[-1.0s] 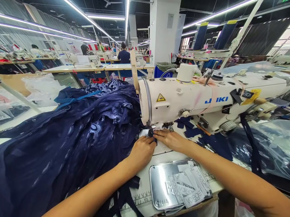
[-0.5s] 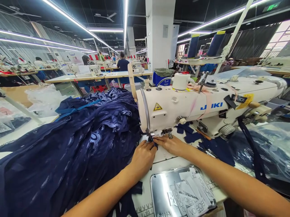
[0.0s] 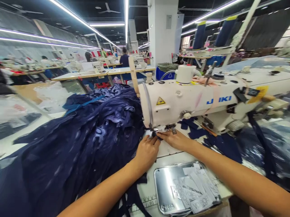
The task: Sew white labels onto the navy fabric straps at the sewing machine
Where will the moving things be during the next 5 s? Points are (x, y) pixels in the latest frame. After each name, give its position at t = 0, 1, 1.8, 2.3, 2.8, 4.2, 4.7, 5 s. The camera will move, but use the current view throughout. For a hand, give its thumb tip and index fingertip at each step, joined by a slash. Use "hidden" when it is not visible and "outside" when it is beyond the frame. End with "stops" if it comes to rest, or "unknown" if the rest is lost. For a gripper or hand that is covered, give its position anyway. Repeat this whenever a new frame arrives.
navy fabric strap: (156, 136) (150, 141) (150, 141) (151, 141) (149, 141) stops
left hand: (160, 145)/(161, 143) (140, 143)/(147, 135) (139, 144)/(146, 135) (139, 145)/(146, 135) (137, 145)/(145, 135) stops
right hand: (166, 137)/(158, 136) (163, 147)/(157, 141) (162, 147)/(157, 142) (163, 147)/(157, 143) (161, 150)/(155, 144) stops

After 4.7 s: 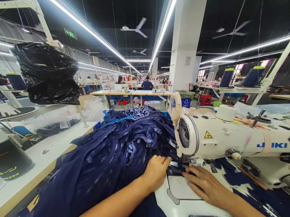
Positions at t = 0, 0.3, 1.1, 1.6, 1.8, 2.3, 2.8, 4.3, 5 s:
navy fabric strap: (177, 169) (175, 168) (183, 167) (181, 166) (181, 166) (185, 167) (186, 167) (184, 167) (188, 166)
small white label: (174, 164) (173, 162) (181, 162) (178, 161) (178, 161) (181, 162) (177, 161) hidden hidden
left hand: (163, 170)/(171, 160) (163, 170)/(171, 159) (176, 173)/(180, 168) (176, 177)/(177, 170) (177, 177)/(177, 172) (183, 170)/(183, 170) (179, 175)/(186, 175) (178, 167)/(175, 167) (176, 164)/(180, 161)
right hand: (191, 183)/(182, 174) (191, 183)/(182, 175) (192, 178)/(184, 173) (193, 175)/(185, 173) (194, 176)/(186, 172) (194, 175)/(186, 172) (194, 177)/(187, 173) (190, 172)/(187, 161) (202, 173)/(197, 172)

